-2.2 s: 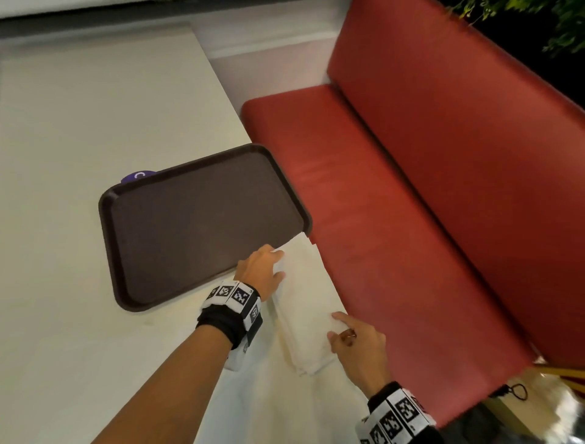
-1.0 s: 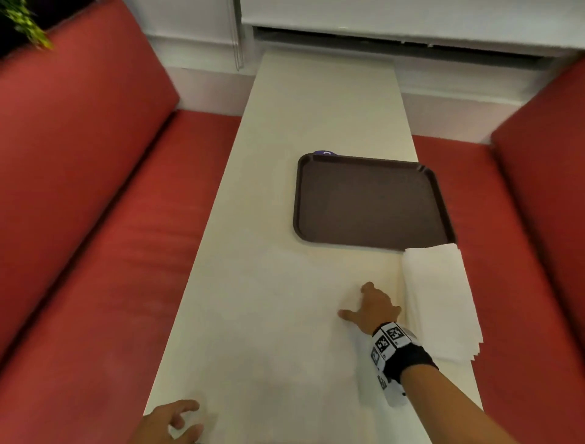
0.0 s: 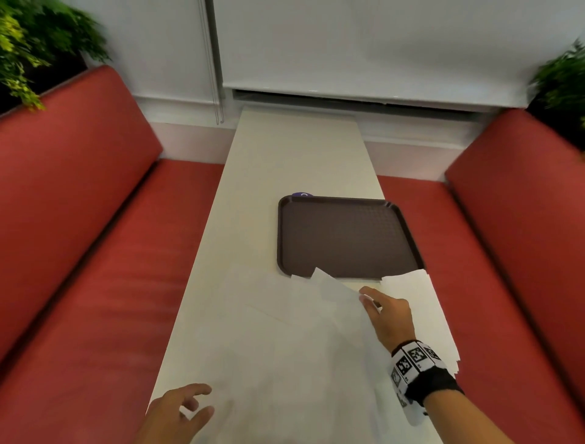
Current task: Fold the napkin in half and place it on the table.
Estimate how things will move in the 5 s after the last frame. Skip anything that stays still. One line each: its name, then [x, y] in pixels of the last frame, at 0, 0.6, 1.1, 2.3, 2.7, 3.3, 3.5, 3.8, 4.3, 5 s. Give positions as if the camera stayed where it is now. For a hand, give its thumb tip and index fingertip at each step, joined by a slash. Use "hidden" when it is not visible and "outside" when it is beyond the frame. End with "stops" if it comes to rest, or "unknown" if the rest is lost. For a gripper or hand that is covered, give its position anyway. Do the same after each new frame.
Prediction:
white paper napkin: [324, 325] [323, 324] [363, 267] [371, 305] [403, 319] [433, 316] [428, 319] [427, 306] stops
white paper napkin: hidden hidden hidden hidden hidden hidden hidden hidden [340, 333] [324, 301]
left hand: [212, 416]/[216, 393] [233, 397]/[235, 378] [324, 321]/[314, 296] [306, 271]/[319, 275] [360, 296]/[354, 289] [398, 276]/[420, 282] [399, 283]/[419, 287] [403, 277]/[409, 271] [255, 418]/[271, 403] [234, 393]/[242, 382]
right hand: [364, 296]/[361, 294] [359, 295]/[359, 294] [405, 237]/[398, 240] [425, 288]/[420, 300] [447, 339]/[447, 340] [443, 347]/[445, 334] [440, 348]/[438, 334] [451, 347]/[451, 336] [343, 318]/[358, 290] [342, 269]/[342, 278]

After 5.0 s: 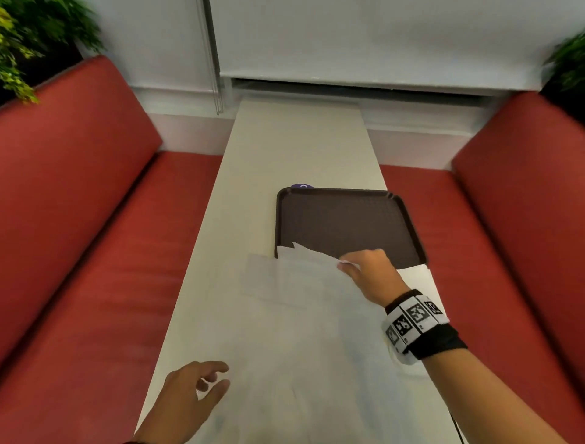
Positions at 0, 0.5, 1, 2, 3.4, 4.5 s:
white paper napkin: [320, 298] [340, 313] [335, 343] [376, 271] [357, 260] [409, 324]
left hand: [228, 389]/[235, 379] [278, 353]/[276, 322] [255, 393]/[265, 351] [294, 339]/[280, 292] [327, 243]/[326, 230] [394, 271]/[402, 270]
right hand: [339, 264]/[340, 273] [366, 299]/[361, 305] [360, 320]/[360, 313] [397, 244]/[389, 251] [421, 256]/[405, 243] [447, 350]/[449, 341]

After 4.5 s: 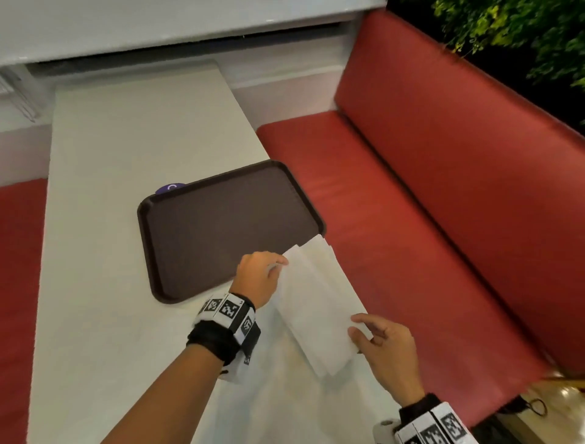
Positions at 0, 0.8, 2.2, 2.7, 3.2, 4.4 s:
white paper napkin: hidden hidden [159, 313] [165, 323] [164, 302] [307, 304]
left hand: [280, 264]/[290, 259] [254, 304]/[261, 284] [143, 347]/[149, 280] [102, 316]/[127, 258] [90, 301]/[113, 269] [267, 259]/[279, 260]
right hand: [351, 328]/[349, 320] [329, 317]/[328, 305] [206, 284]/[191, 237] [221, 278]/[209, 266] [237, 264]/[223, 255] [353, 322]/[352, 314]

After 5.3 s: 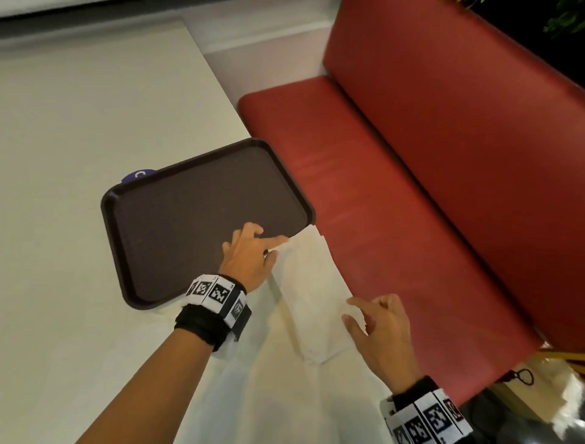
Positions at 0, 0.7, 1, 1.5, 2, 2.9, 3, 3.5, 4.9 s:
white paper napkin: hidden [205, 439] outside outside outside outside outside [203, 435] [314, 291]
left hand: [273, 251]/[286, 238] outside outside outside/[79, 440] outside/[18, 429] outside outside [129, 385]/[127, 381] [234, 363]/[232, 350]
right hand: [344, 317]/[345, 299] [223, 393]/[226, 381] [202, 380]/[200, 394] [138, 348]/[130, 352] outside/[144, 390] [226, 362]/[212, 421] [234, 361]/[221, 425] [285, 393]/[288, 388] [306, 328]/[304, 312]

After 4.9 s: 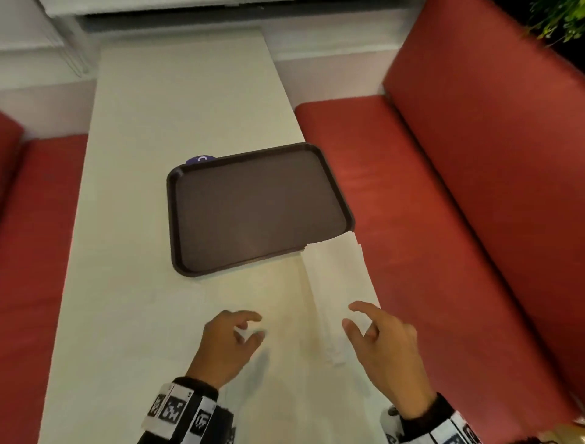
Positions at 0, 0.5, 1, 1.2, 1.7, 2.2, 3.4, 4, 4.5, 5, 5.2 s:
white paper napkin: hidden [157, 405] [157, 405] [172, 398] [157, 398] [126, 396] [120, 409] [301, 339] [343, 298] [338, 293] [338, 293]
left hand: [259, 341]/[259, 328] outside outside outside outside outside/[119, 376] [29, 343]/[29, 368] [255, 293]/[268, 291] [312, 248]/[339, 247] [292, 272]/[307, 265] [210, 379]/[223, 375]
right hand: [332, 322]/[332, 307] [192, 347]/[215, 318] [216, 354]/[240, 330] [224, 341]/[231, 336] [226, 307]/[222, 318] [198, 301]/[205, 314] [248, 318]/[225, 358] [354, 359]/[352, 354] [369, 334]/[362, 316] [361, 320]/[357, 305] [278, 331]/[281, 308]

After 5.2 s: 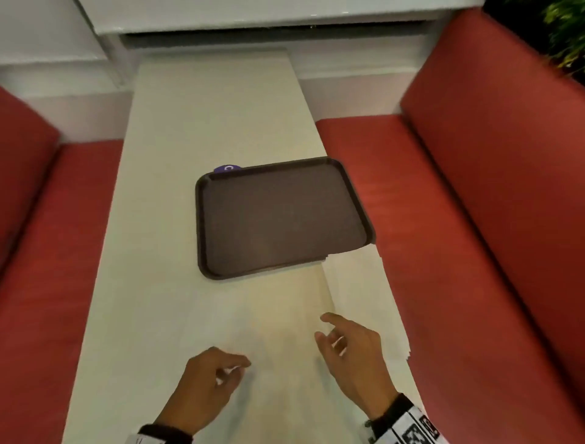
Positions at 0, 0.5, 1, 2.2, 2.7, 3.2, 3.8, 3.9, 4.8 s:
white paper napkin: hidden [190, 391] [188, 364] [237, 351] [262, 375] [252, 358] [268, 377] [278, 370] [362, 308]
left hand: [236, 379]/[252, 375] outside outside [165, 384]/[157, 347] [207, 367]/[226, 313] [190, 383]/[206, 304] [173, 315]/[185, 336] [181, 316]/[195, 332] [342, 304]/[343, 281]
right hand: [305, 337]/[308, 315] [214, 349]/[232, 319] [205, 366]/[233, 338] [262, 307]/[237, 306] [319, 278]/[288, 299] [322, 322]/[304, 299] [365, 315]/[350, 348] [368, 312]/[353, 340] [382, 347]/[383, 335]

